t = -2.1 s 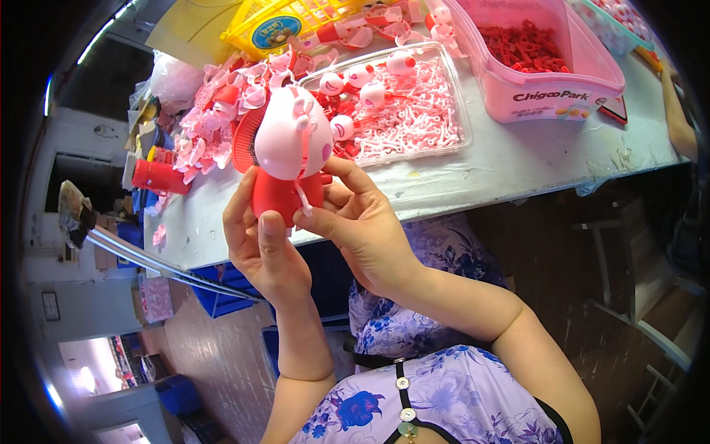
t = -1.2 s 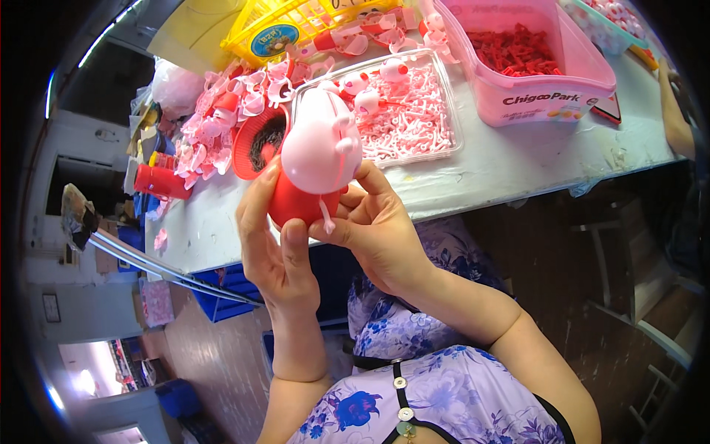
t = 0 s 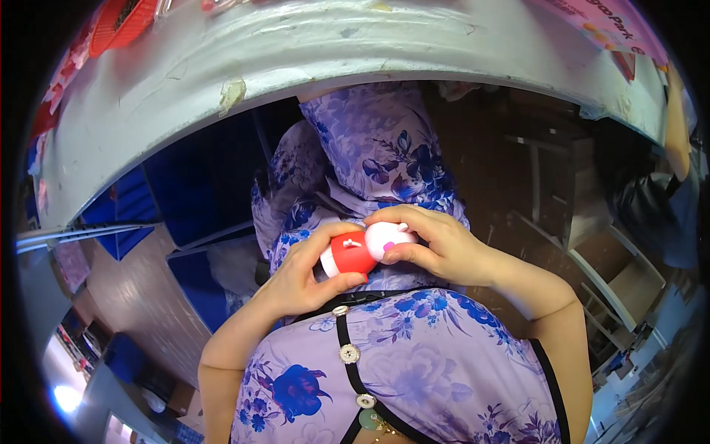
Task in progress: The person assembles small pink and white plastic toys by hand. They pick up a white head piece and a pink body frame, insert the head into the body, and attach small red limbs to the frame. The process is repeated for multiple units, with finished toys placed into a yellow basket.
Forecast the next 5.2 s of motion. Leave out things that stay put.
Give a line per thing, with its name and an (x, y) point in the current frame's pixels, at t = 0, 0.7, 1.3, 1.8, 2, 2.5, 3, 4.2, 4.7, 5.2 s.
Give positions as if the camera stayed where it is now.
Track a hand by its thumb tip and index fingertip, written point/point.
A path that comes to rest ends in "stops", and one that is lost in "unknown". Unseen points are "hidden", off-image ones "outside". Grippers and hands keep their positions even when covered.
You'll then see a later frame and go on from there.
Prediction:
pink pig toy with red dress: (367, 248) (369, 261) (380, 193) (383, 196) (385, 196) (355, 228) (358, 253) (361, 234) (366, 177) (369, 172)
left hand: (364, 282)/(358, 233) (368, 293)/(353, 247) (360, 221)/(355, 192) (382, 224)/(374, 191) (386, 230)/(375, 191) (353, 252)/(355, 195) (360, 271)/(357, 233) (344, 245)/(346, 217) (374, 216)/(364, 169) (376, 207)/(367, 169)
right hand: (388, 256)/(372, 221) (381, 274)/(370, 245) (415, 157)/(376, 142) (409, 157)/(375, 149) (409, 161)/(376, 151) (347, 249)/(338, 200) (376, 282)/(366, 226) (377, 261)/(375, 211) (395, 202)/(378, 169) (399, 192)/(381, 167)

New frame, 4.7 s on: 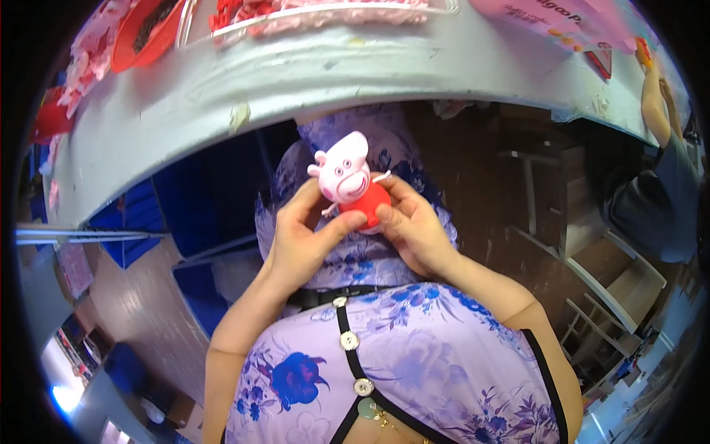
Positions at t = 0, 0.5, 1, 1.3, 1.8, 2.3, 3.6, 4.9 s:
pink pig toy with red dress: (354, 186) (362, 179) (350, 178) (322, 125) (274, 4) hidden (322, 40) hidden
left hand: (360, 221)/(352, 180) (362, 213)/(355, 180) (353, 220)/(348, 169) (354, 201)/(326, 121) (275, 6)/outside unknown
right hand: (379, 208)/(365, 180) (383, 199)/(369, 179) (374, 219)/(362, 169) (360, 162)/(339, 112) (373, 176)/(367, 155) (392, 158)/(392, 150) (419, 157)/(471, 28) (614, 29)/(603, 19)

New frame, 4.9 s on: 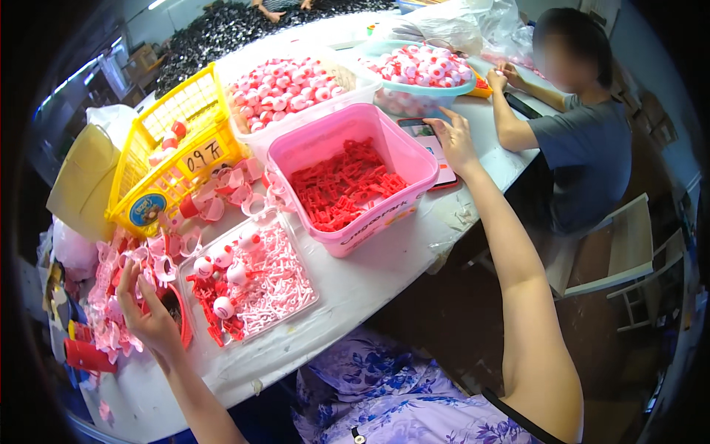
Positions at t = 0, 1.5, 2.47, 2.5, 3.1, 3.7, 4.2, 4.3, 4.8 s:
left hand: (140, 280)/(129, 262) (131, 277)/(120, 260) (160, 276)/(147, 255) (163, 276)/(150, 254) (163, 271)/(147, 250) (151, 277)/(134, 257) (151, 278)/(133, 255) (155, 273)/(136, 250) (157, 273)/(139, 250)
right hand: (437, 123)/(428, 119) (438, 155)/(439, 142) (436, 215)/(448, 195) (416, 246)/(424, 230) outside outside/(237, 438) unknown

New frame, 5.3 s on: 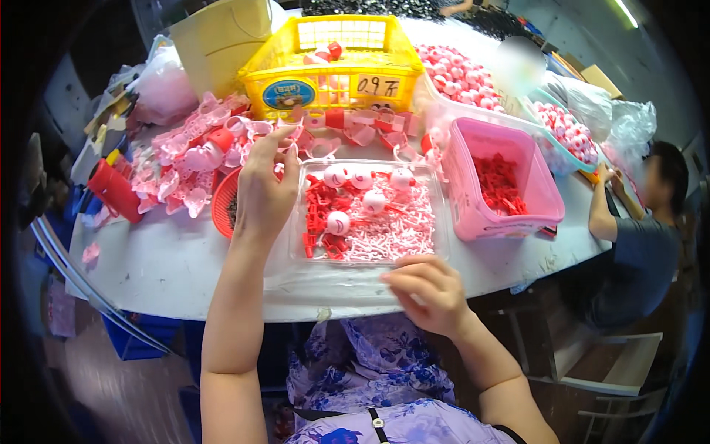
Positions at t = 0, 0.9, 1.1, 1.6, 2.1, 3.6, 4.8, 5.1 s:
left hand: (292, 153)/(292, 126) (277, 159)/(282, 145) (298, 159)/(304, 142) (236, 139)/(236, 127) (276, 163)/(287, 146) (299, 171)/(294, 150) (284, 168)/(299, 149) (284, 168)/(302, 150)
right hand: (394, 285)/(387, 277) (400, 280)/(403, 270) (415, 281)/(421, 271) (420, 276)/(417, 271) (421, 275)/(419, 269) (422, 274)/(417, 268) (402, 282)/(407, 269) (404, 282)/(409, 268)

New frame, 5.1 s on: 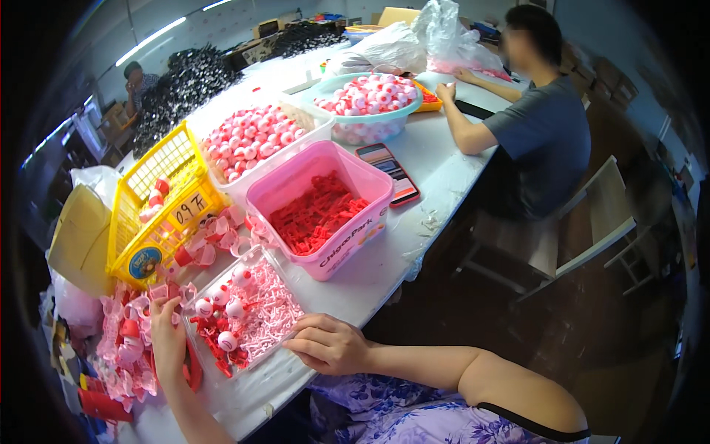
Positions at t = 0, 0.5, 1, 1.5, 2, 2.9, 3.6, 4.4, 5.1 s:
pink and red body frame: hidden hidden (184, 272) (223, 311) (231, 296) (104, 326) (113, 322) (134, 311) (216, 309)
left hand: (177, 323)/(177, 301) (167, 314)/(162, 304) (174, 305)/(159, 279) (209, 320)/(207, 305) (220, 313)/(213, 299) (109, 326)/(107, 317) (111, 329)/(112, 318) (144, 308)/(135, 302) (209, 325)/(204, 309)

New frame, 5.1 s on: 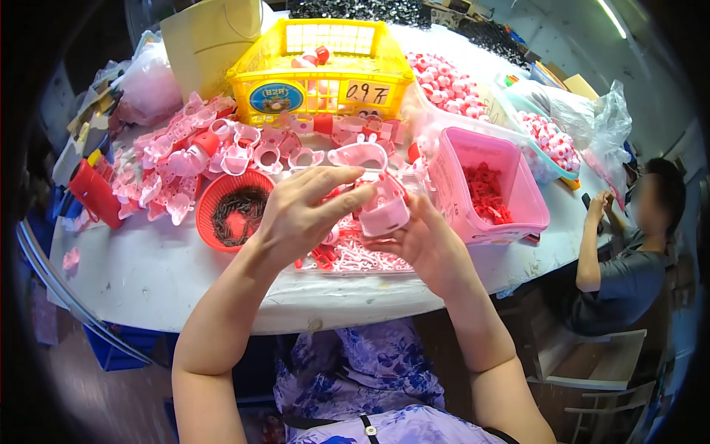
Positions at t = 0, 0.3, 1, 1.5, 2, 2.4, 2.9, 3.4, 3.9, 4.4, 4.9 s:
pink and red body frame: (377, 198) (351, 171) (404, 131) (391, 138) (386, 140) (395, 137) (393, 136) (392, 137) (392, 139) (402, 165) (363, 195)
small red limb piece: hidden hidden hidden hidden hidden hidden hidden (310, 246) (322, 253) (340, 188) (352, 179)
white round head piece: (368, 210) (368, 210) (368, 210) (368, 210) (365, 213) (346, 192) (346, 201) (346, 201) (346, 201) (346, 201) hidden
left hand: (346, 205)/(369, 189) (321, 193)/(353, 171) (348, 209)/(357, 198) (353, 212)/(360, 199) (359, 226)/(369, 205) (344, 206)/(355, 181) (327, 208)/(327, 199) (313, 260)/(319, 249) (318, 259)/(324, 248) (341, 204)/(355, 160) (356, 190)/(347, 186)
right hand: (422, 197)/(383, 188) (370, 148)/(334, 168) (418, 129)/(389, 130) (411, 135)/(380, 136) (410, 134)/(371, 136) (418, 132)/(383, 129) (419, 130)/(385, 127) (418, 130)/(384, 127) (413, 131)/(380, 130) (427, 157)/(391, 156) (389, 183)/(352, 189)

